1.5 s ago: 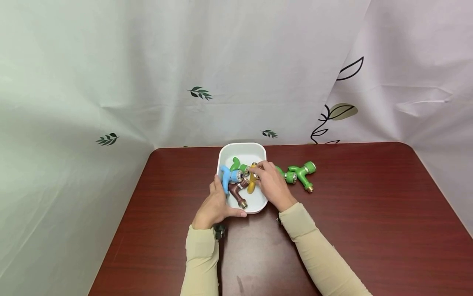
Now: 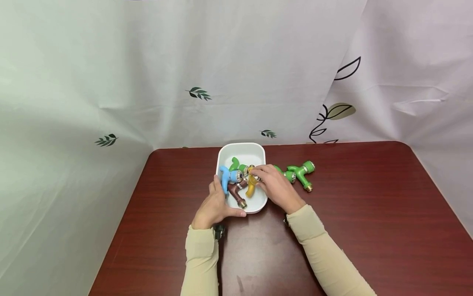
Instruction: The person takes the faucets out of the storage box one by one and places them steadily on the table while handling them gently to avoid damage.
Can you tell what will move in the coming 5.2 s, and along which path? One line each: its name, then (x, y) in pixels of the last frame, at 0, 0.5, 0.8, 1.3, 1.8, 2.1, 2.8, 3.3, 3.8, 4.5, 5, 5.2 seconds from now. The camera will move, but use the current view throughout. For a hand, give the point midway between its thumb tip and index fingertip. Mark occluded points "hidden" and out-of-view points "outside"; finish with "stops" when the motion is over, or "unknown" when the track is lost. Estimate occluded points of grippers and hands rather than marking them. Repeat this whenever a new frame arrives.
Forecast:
yellow faucet: (252, 181) (253, 179) (252, 179) (254, 178) (260, 176) (265, 176) (282, 173) (293, 171) (306, 172) (315, 175) (321, 177) (323, 178)
right hand: (250, 180) (253, 181) (253, 180) (258, 181) (263, 179) (270, 179) (289, 175) (301, 175) (314, 176) (324, 178) (331, 181) (334, 181)

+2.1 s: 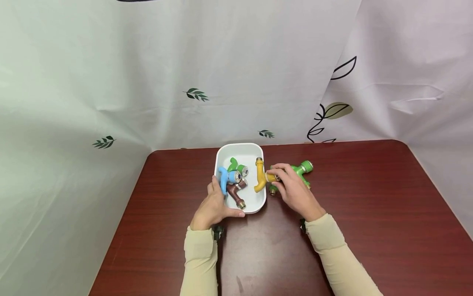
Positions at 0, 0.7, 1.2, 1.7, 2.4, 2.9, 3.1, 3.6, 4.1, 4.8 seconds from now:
yellow faucet: (263, 176) (280, 173) (291, 171) (304, 172) (313, 174) (319, 177) (321, 177) (324, 178) stops
right hand: (268, 179) (287, 175) (299, 175) (312, 175) (322, 177) (329, 180) (332, 181) (333, 182) stops

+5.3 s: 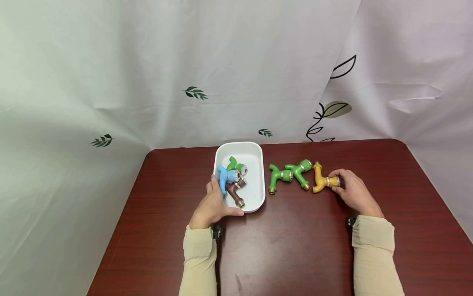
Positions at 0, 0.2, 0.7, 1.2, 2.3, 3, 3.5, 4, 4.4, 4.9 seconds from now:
right hand: (332, 184) (333, 183) (328, 180) (324, 177) (290, 174) (264, 176) (247, 177) (237, 180) (231, 178) (228, 178)

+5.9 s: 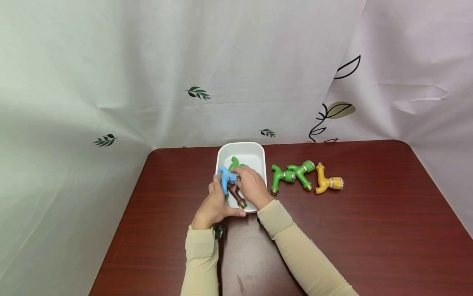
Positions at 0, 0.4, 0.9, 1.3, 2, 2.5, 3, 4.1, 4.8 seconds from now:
light blue faucet: (228, 178) (227, 177) (228, 177) (231, 177) (237, 172) (242, 172) (249, 174) (266, 181) (275, 186)
right hand: (229, 177) (229, 177) (231, 176) (235, 175) (243, 172) (250, 172) (258, 174) (276, 181) (284, 187)

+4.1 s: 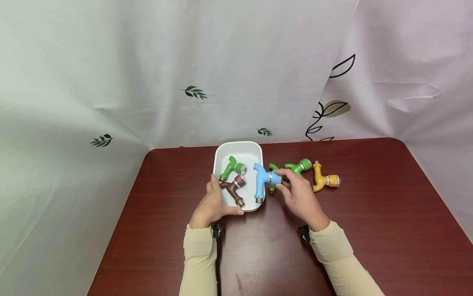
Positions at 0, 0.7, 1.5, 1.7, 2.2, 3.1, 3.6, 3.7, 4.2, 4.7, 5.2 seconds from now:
light blue faucet: (263, 179) (272, 183) (282, 189) (282, 191) stops
right hand: (273, 179) (282, 185) (292, 192) (292, 193) (293, 195) (294, 197) (294, 197) (294, 197) (294, 197) (295, 197) (291, 191)

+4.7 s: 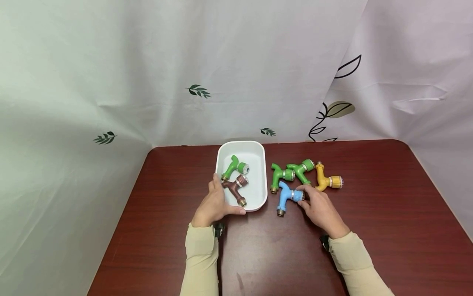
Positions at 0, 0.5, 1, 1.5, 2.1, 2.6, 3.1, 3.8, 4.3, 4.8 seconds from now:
right hand: (297, 197) (293, 191) (282, 187) (268, 186) (256, 183) (246, 183) (241, 186) (239, 184) (239, 186) (241, 188)

